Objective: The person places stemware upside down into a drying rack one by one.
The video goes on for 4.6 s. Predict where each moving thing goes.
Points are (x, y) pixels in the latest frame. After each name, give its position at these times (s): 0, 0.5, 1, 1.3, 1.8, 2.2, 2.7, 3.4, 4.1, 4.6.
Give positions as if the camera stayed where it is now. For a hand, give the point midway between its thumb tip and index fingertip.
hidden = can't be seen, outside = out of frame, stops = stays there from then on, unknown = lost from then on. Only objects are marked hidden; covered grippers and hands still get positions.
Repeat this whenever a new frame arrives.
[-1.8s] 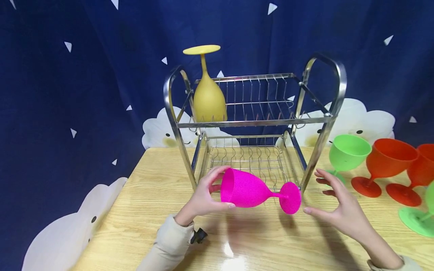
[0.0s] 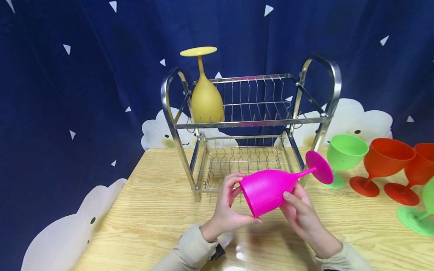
pink plastic goblet: (278, 187) (279, 187) (281, 190) (283, 191) (289, 192) (295, 187) (299, 173) (301, 150) (292, 95) hidden
left hand: (254, 199) (250, 199) (232, 191) (222, 187) (201, 177) (183, 167) (188, 163) stops
right hand: (283, 184) (282, 185) (285, 188) (286, 189) (291, 189) (298, 185) (301, 171) (302, 148) (291, 96) unknown

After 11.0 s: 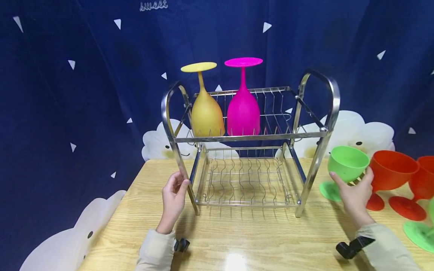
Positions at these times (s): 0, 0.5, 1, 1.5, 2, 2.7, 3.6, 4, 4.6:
green plastic goblet: (345, 169) (353, 169) (358, 171) (361, 172) (353, 183) (340, 198) (296, 207) (283, 210) (270, 217)
left hand: (189, 176) (189, 177) (189, 177) (189, 177) (189, 177) (189, 177) (194, 185) (224, 194) (252, 202)
right hand: (351, 167) (358, 170) (363, 171) (365, 174) unknown

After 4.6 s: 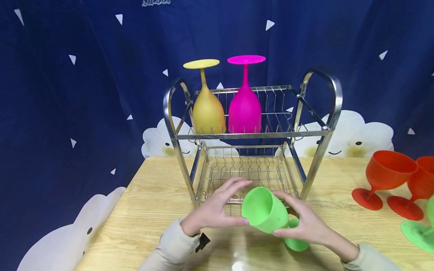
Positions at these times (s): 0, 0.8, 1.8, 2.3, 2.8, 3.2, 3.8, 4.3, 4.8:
green plastic goblet: (271, 215) (271, 225) (266, 211) (262, 198) (274, 197) (278, 195) (279, 195) (290, 195) (297, 194)
left hand: (252, 200) (259, 218) (242, 207) (237, 200) (247, 202) (250, 201) (248, 199) (225, 189) (193, 178)
right hand: (274, 211) (266, 219) (311, 192) (309, 198) (292, 193) (283, 195) (283, 195) (293, 195) (300, 194)

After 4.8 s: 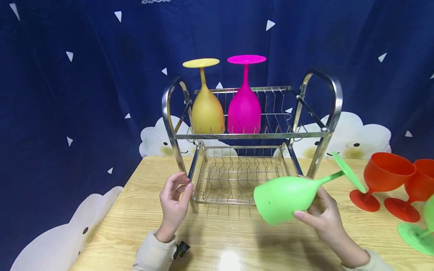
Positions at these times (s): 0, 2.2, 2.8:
green plastic goblet: (296, 196) (335, 102) hidden
left hand: (191, 178) (187, 170) unknown
right hand: (299, 196) (332, 103) unknown

